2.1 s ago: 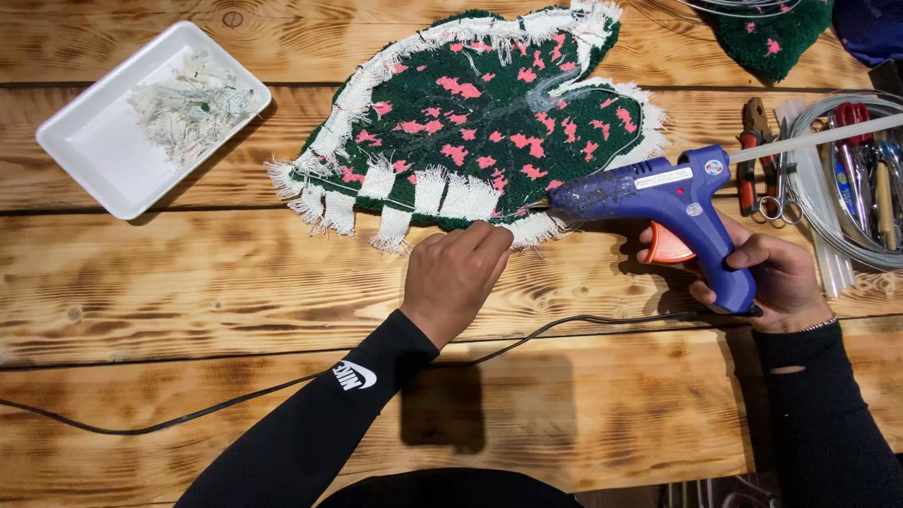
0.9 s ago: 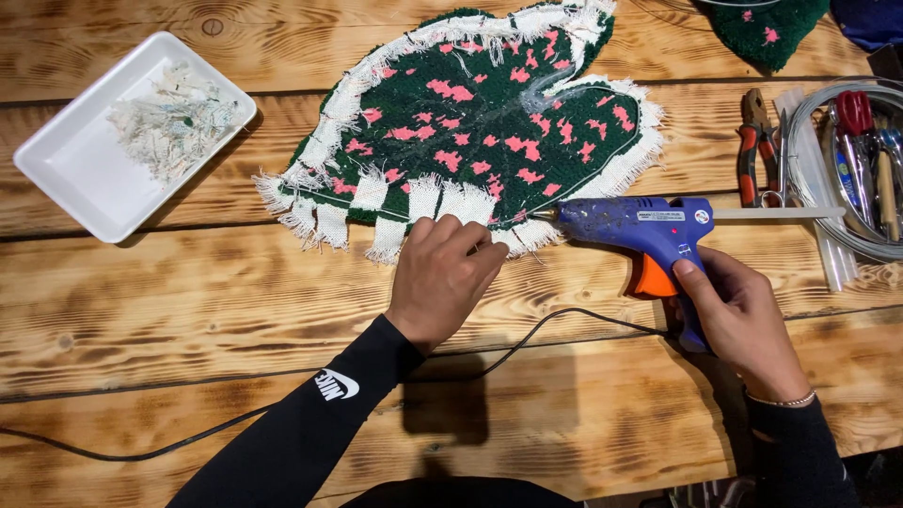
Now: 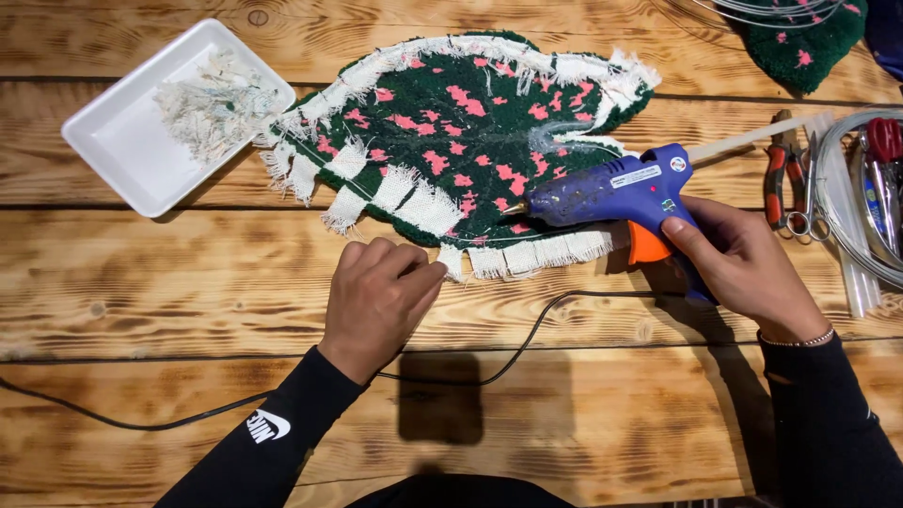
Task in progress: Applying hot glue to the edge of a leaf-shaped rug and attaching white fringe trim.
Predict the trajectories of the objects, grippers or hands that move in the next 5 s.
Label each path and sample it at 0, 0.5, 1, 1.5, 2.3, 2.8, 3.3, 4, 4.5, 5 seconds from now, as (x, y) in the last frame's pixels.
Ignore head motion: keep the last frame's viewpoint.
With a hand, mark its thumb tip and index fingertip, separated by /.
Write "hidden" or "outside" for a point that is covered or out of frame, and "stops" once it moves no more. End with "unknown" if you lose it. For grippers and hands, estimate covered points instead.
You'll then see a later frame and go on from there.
blue hot glue gun: (629, 193) (604, 198) (603, 183) stops
left hand: (437, 280)/(440, 271) (439, 284)/(445, 276) (464, 227)/(460, 217) (457, 224)/(451, 215) (436, 252)/(436, 246) (430, 253)/(441, 220) (425, 256)/(432, 240) (454, 266)/(450, 235) (463, 276)/(459, 237) (459, 275)/(461, 230)
right hand: (670, 224)/(662, 204) (648, 223)/(655, 196) (480, 239)/(488, 193) (463, 242)/(471, 198) (467, 244)/(467, 196) (470, 239)/(469, 194) (462, 236)/(470, 192) (487, 194)/(479, 177) (490, 142)/(496, 161) (478, 254)/(478, 240)

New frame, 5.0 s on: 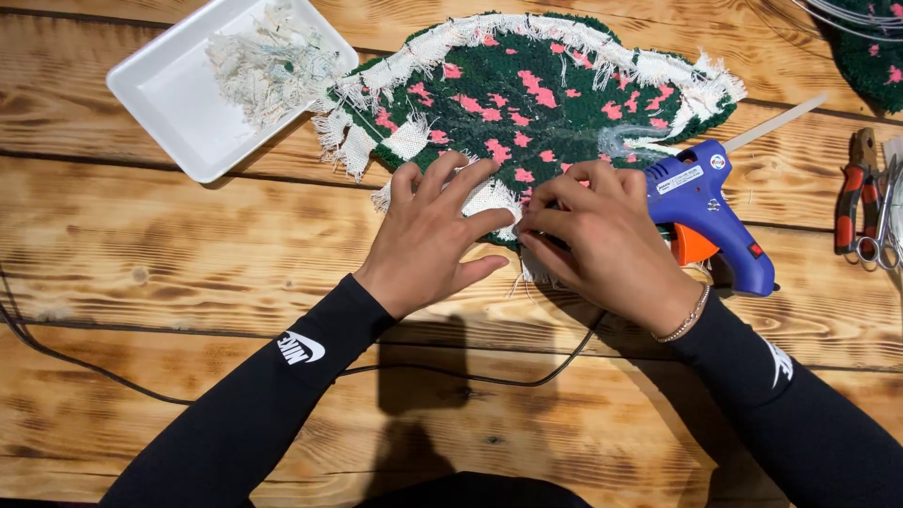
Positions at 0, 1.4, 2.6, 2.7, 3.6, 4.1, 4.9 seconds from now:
blue hot glue gun: (680, 195) (680, 195) (680, 195) (680, 195) (680, 195) (680, 195) (673, 224)
green and pink leaf-shaped rug with white fringe: (522, 133) (522, 143) (530, 154) (530, 154) (530, 154) (530, 154) (549, 196)
white foam tray of fringe scraps: (231, 78) (231, 78) (231, 78) (231, 78) (282, 102) (257, 67) (266, 72)
left hand: (501, 265)/(507, 220) (507, 267)/(498, 250) (538, 189)/(533, 191) (482, 160)/(479, 159) (287, 107)/(278, 95) (295, 104)/(281, 109) (551, 309)/(532, 299)
right hand: (524, 245)/(525, 231) (780, 144)/(754, 168) (586, 194)/(544, 212) (588, 183)/(539, 206) (567, 154)/(554, 142) (636, 182)/(616, 166) (692, 243)/(693, 248)

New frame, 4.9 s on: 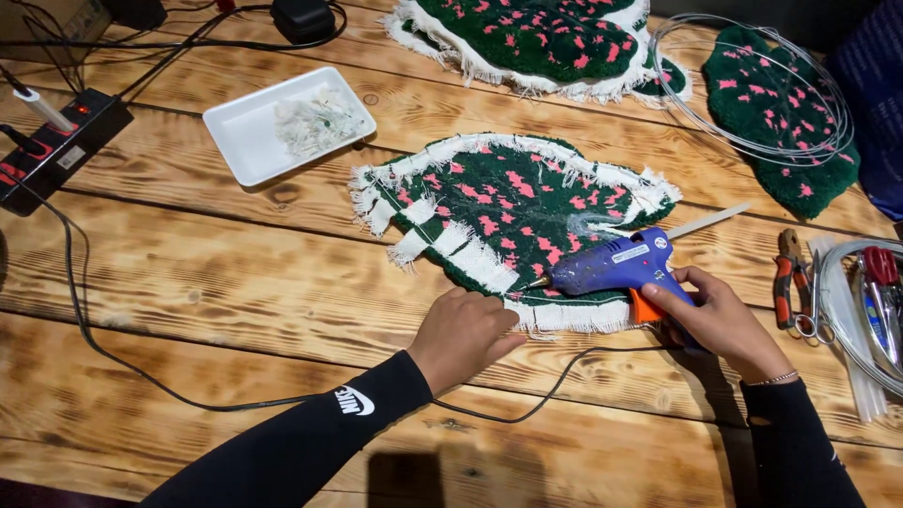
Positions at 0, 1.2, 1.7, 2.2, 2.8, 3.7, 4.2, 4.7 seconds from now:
blue hot glue gun: (629, 268) (657, 263) (639, 261) (634, 262) (637, 264) (656, 269) (644, 260) (635, 258)
green and pink leaf-shaped rug with white fringe: (511, 226) (501, 199) (502, 197) (505, 198) (504, 199) stops
left hand: (522, 341)/(505, 331) (511, 303)/(505, 301) (506, 313)/(512, 306) (507, 310)/(508, 305) (509, 306)/(508, 296) (511, 309)/(517, 299) stops
right hand: (652, 290)/(655, 296) (676, 305)/(650, 289) (656, 290)/(639, 293) (650, 291)/(642, 298) (653, 295)/(646, 301) (664, 301)/(671, 308) (656, 290)/(650, 295) (642, 289)/(652, 297)

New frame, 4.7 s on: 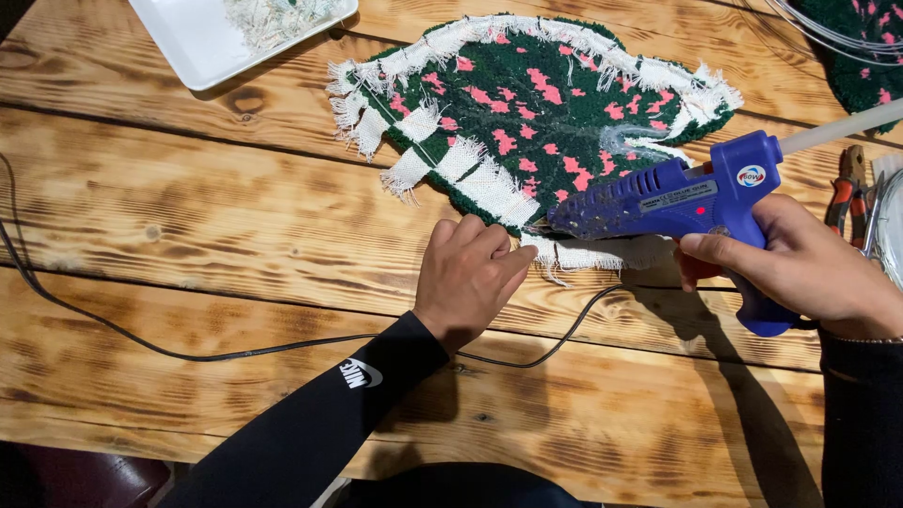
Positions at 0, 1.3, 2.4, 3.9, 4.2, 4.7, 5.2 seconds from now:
blue hot glue gun: (677, 207) (705, 208) (757, 189) stops
green and pink leaf-shaped rug with white fringe: (526, 133) (533, 135) (540, 122) (544, 129) (550, 127) stops
left hand: (527, 265)/(532, 257) (510, 268)/(512, 256) (531, 210)/(520, 204) (496, 245)/(499, 206) (492, 243)/(497, 209) (487, 241)/(491, 213) (485, 239)/(486, 214)
right hand: (680, 243)/(689, 252) (722, 237)/(697, 241) (535, 225)/(551, 188) (528, 229)/(547, 191) (526, 232)/(547, 192) (528, 226)/(548, 186) (538, 224)/(550, 184)

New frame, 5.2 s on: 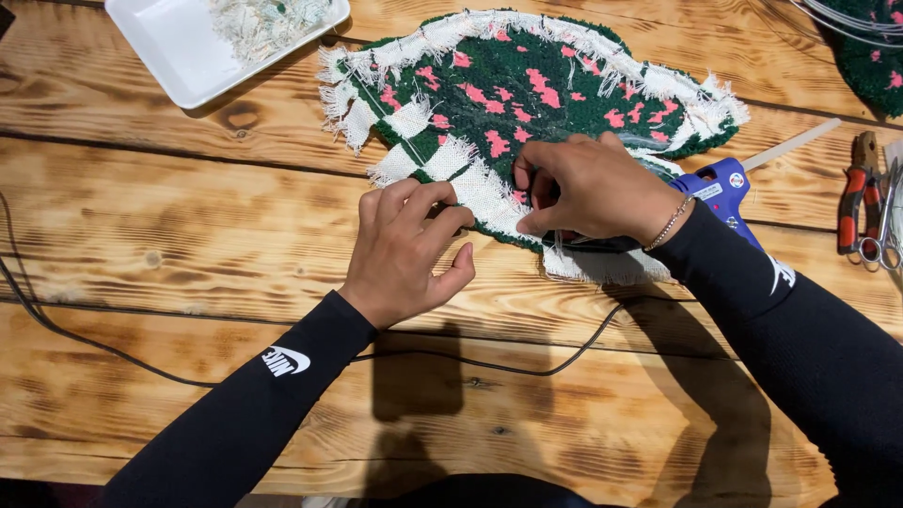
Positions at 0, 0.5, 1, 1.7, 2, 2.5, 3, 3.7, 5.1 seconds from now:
blue hot glue gun: (714, 195) (714, 195) (714, 195) (714, 195) (714, 195) (714, 195) (714, 195) (719, 222) (723, 241)
green and pink leaf-shaped rug with white fringe: (528, 131) (529, 132) (529, 131) (523, 137) (518, 140) stops
left hand: (467, 249)/(466, 224) (465, 249)/(462, 224) (463, 246)/(460, 221) (456, 243)/(454, 220) (454, 242)/(454, 221) (523, 280)/(526, 262) (503, 259)/(552, 195) (528, 273)/(522, 267) (523, 273)/(536, 261)
right hand: (522, 231)/(532, 190) (530, 235)/(533, 189) (536, 241)/(528, 187) (532, 236)/(552, 199) (521, 180)/(527, 157) (661, 97)/(683, 143) (757, 209)/(750, 195) (712, 239)/(697, 251) (710, 271)/(687, 250)

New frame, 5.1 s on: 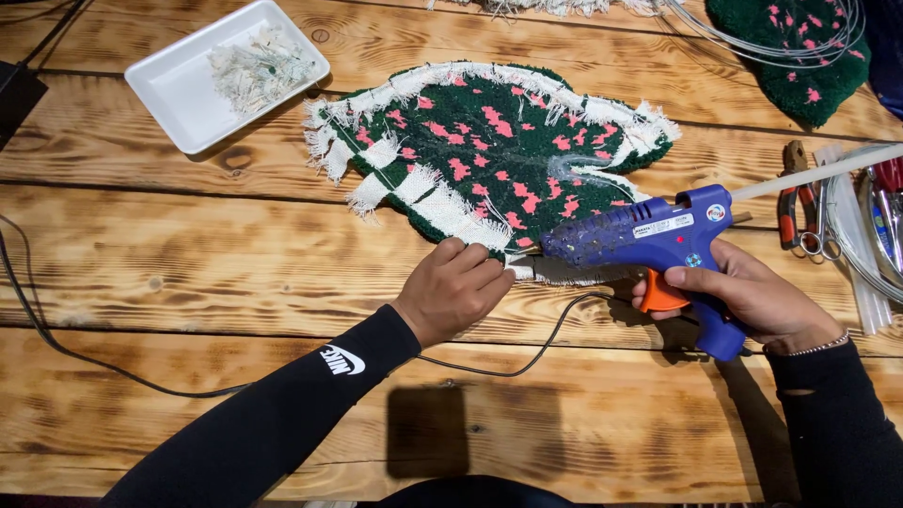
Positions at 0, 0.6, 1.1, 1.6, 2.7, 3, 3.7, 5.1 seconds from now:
blue hot glue gun: (659, 240) (656, 241) (651, 238) (646, 235) (651, 233) (651, 231) (644, 226) (659, 237)
right hand: (670, 275)/(649, 257) (667, 276)/(643, 266) (663, 271)/(646, 266) (656, 272)/(644, 266) (662, 273)/(654, 268) (660, 271)/(656, 265) (654, 263)/(655, 253) (667, 272)/(669, 268)

